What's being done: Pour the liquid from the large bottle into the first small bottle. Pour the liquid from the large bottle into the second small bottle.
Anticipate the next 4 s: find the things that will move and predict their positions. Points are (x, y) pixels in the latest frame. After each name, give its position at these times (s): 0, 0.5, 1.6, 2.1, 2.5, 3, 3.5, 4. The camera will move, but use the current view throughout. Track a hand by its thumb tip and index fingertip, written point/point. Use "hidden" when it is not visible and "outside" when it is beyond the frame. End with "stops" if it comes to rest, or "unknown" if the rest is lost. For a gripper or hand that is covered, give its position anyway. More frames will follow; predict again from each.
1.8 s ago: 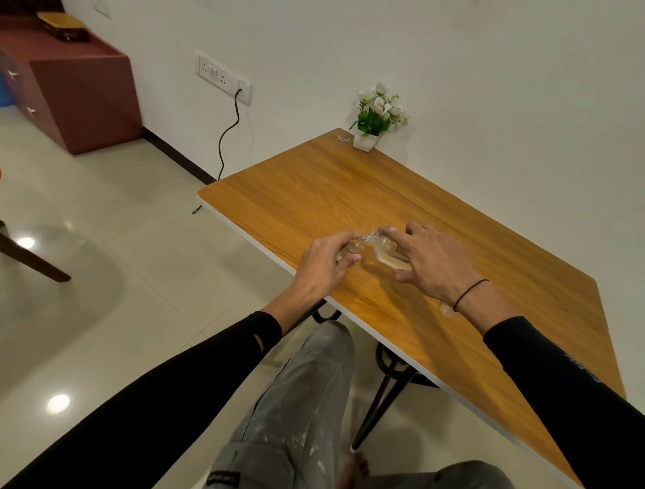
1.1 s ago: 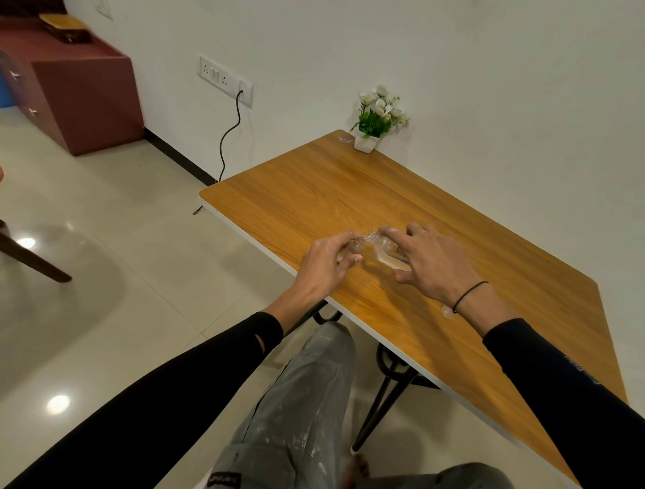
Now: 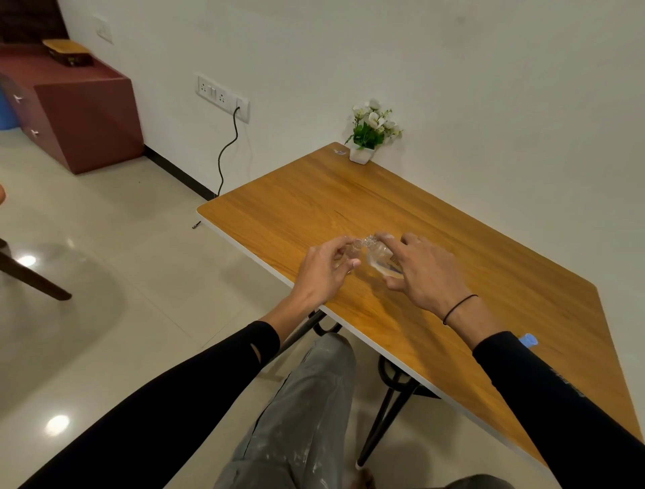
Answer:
large clear bottle with blue label: (388, 259) (396, 257) (446, 227) (539, 259) (569, 309) (526, 336) (519, 338) (518, 338)
small clear bottle: (349, 254) (357, 243) (354, 258) stops
small clear bottle: (448, 315) (448, 315) (448, 315) (448, 315) (456, 309) (466, 310) (464, 317) (462, 316)
left hand: (361, 260)/(357, 239) (366, 251)/(362, 228) (380, 275)/(375, 253) (477, 320)/(462, 291) (477, 319)/(466, 305) (488, 326)/(482, 307) (488, 330)/(486, 316) (487, 331)/(484, 315)
right hand: (381, 275)/(379, 231) (379, 268)/(398, 226) (425, 223)/(470, 201) (514, 252)/(574, 233) (543, 301)/(598, 277) (511, 347)/(525, 304) (508, 352)/(517, 310) (510, 355)/(518, 307)

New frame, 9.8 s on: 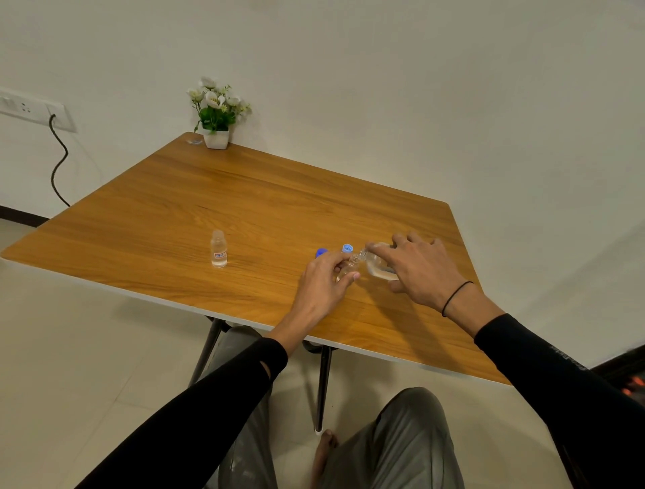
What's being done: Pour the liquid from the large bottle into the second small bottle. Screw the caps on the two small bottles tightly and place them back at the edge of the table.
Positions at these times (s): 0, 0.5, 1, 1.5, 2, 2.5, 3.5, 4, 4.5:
large clear bottle with blue label: (385, 265) (385, 264) (385, 264) (384, 264) (383, 264) (385, 266) (428, 271) stops
light blue cap: hidden hidden hidden hidden hidden hidden (401, 267) (401, 267) (416, 257)
left hand: (360, 273)/(355, 259) (359, 273)/(353, 259) (359, 272)/(352, 258) (359, 273)/(353, 260) (360, 272)/(352, 256) (359, 271)/(353, 257) (350, 281)/(348, 263) stops
right hand: (388, 279)/(368, 237) (387, 280)/(368, 238) (386, 279)/(368, 237) (387, 280)/(368, 238) (386, 280)/(368, 238) (381, 281)/(371, 240) (404, 275)/(444, 245) (444, 276)/(440, 250) (400, 270)/(396, 266)

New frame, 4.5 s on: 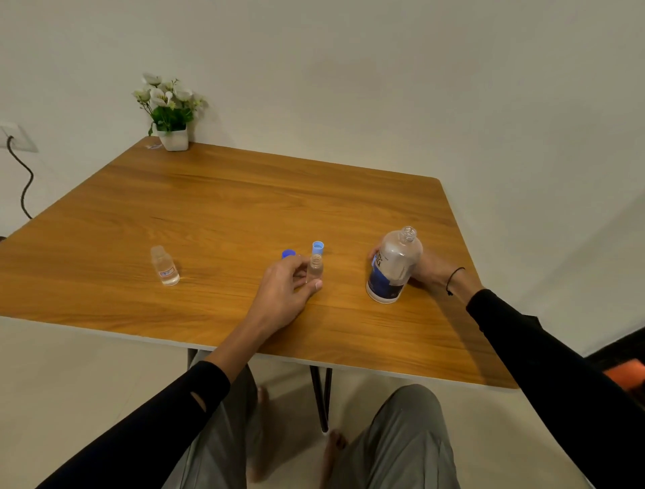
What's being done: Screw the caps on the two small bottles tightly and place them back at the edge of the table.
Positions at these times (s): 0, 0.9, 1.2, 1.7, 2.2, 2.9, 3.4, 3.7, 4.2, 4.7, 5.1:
small clear bottle: (314, 269) (330, 261) (336, 264) (335, 280) (335, 279) (324, 280) (302, 290) (281, 284) (269, 282) stops
light blue cap: (386, 252) (415, 222) (351, 244) (342, 267) (347, 260) (333, 267) (305, 276) (288, 266) (278, 264) stops
light blue cap: (317, 248) (317, 248) (317, 248) (317, 248) (317, 248) (317, 248) (317, 248) (317, 248) (283, 229) (236, 204) (152, 245)
left hand: (316, 285)/(313, 265) (337, 270)/(333, 250) (345, 273)/(340, 250) (345, 283)/(337, 261) (347, 284)/(342, 270) (335, 287)/(332, 272) (314, 298)/(307, 293) (294, 292)/(293, 277) (266, 285)/(260, 261) (151, 253)/(133, 233) (173, 268)/(161, 255)
right hand: (376, 265)/(373, 260) (410, 228)/(413, 209) (353, 248)/(342, 237) (328, 252)/(370, 257) (333, 286)/(352, 247) (328, 275)/(336, 267) (313, 278)/(309, 274) (315, 268)/(307, 240) (307, 240)/(302, 234) (224, 205)/(235, 205) (163, 249)/(144, 246)

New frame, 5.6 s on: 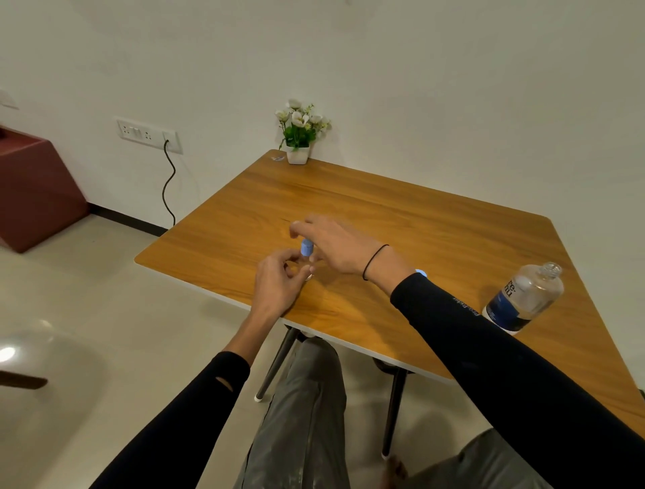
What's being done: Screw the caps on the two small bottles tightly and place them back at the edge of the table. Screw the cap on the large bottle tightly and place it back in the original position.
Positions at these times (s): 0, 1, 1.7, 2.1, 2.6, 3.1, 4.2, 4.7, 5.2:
small clear bottle: (304, 264) (305, 265) (379, 288) (422, 234) (498, 177) (498, 198) hidden (512, 200) (512, 200)
small clear bottle: hidden hidden (411, 297) (454, 234) (532, 181) (524, 201) hidden (537, 207) (537, 207)
light blue cap: (420, 273) (420, 273) (416, 278) (461, 211) (536, 166) (528, 191) hidden (549, 194) (549, 194)
light blue cap: (306, 247) (306, 247) (383, 269) (427, 212) (506, 159) (504, 185) hidden (520, 187) (520, 187)
dark blue cap: (405, 271) (405, 271) (405, 271) (405, 271) (405, 271) hidden (403, 272) (431, 274) (546, 247)
left hand: (313, 264)/(306, 258) (312, 265)/(309, 257) (385, 288)/(381, 279) (425, 239)/(425, 234) (505, 177)/(495, 169) (500, 200)/(493, 195) (405, 285)/(407, 265) (429, 279)/(420, 274) (522, 285)/(507, 259)
right hand: (304, 256)/(299, 239) (309, 249)/(310, 220) (398, 292)/(416, 277) (442, 228)/(455, 228) (522, 181)/(533, 178) (519, 200)/(526, 201) (517, 173)/(520, 166) (425, 285)/(434, 260) (555, 257)/(538, 242)

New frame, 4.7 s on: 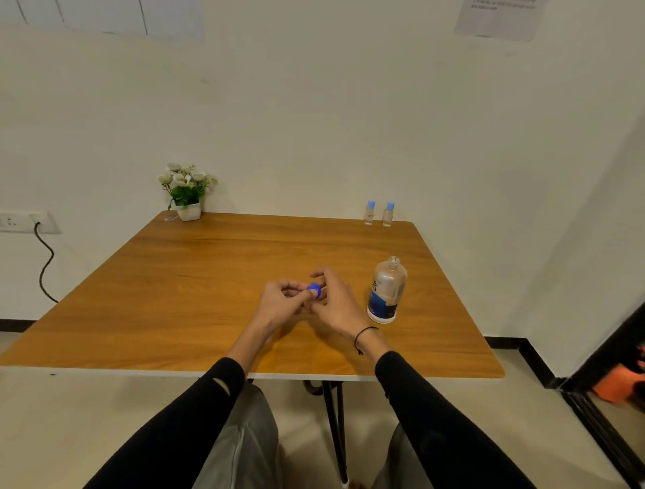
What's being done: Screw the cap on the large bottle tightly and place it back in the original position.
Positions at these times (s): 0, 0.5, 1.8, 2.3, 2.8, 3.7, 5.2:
large clear bottle with blue label: (386, 290) (386, 290) (374, 291) stops
dark blue cap: (314, 290) (385, 246) (382, 257) stops
left hand: (313, 295)/(307, 293) (375, 280)/(363, 262) (394, 294)/(376, 271) stops
right hand: (308, 301)/(310, 278) (390, 252)/(376, 244) (376, 266)/(377, 249) (380, 257)/(384, 254) (372, 255)/(388, 252) (374, 261)/(389, 253) (377, 262)/(378, 250)

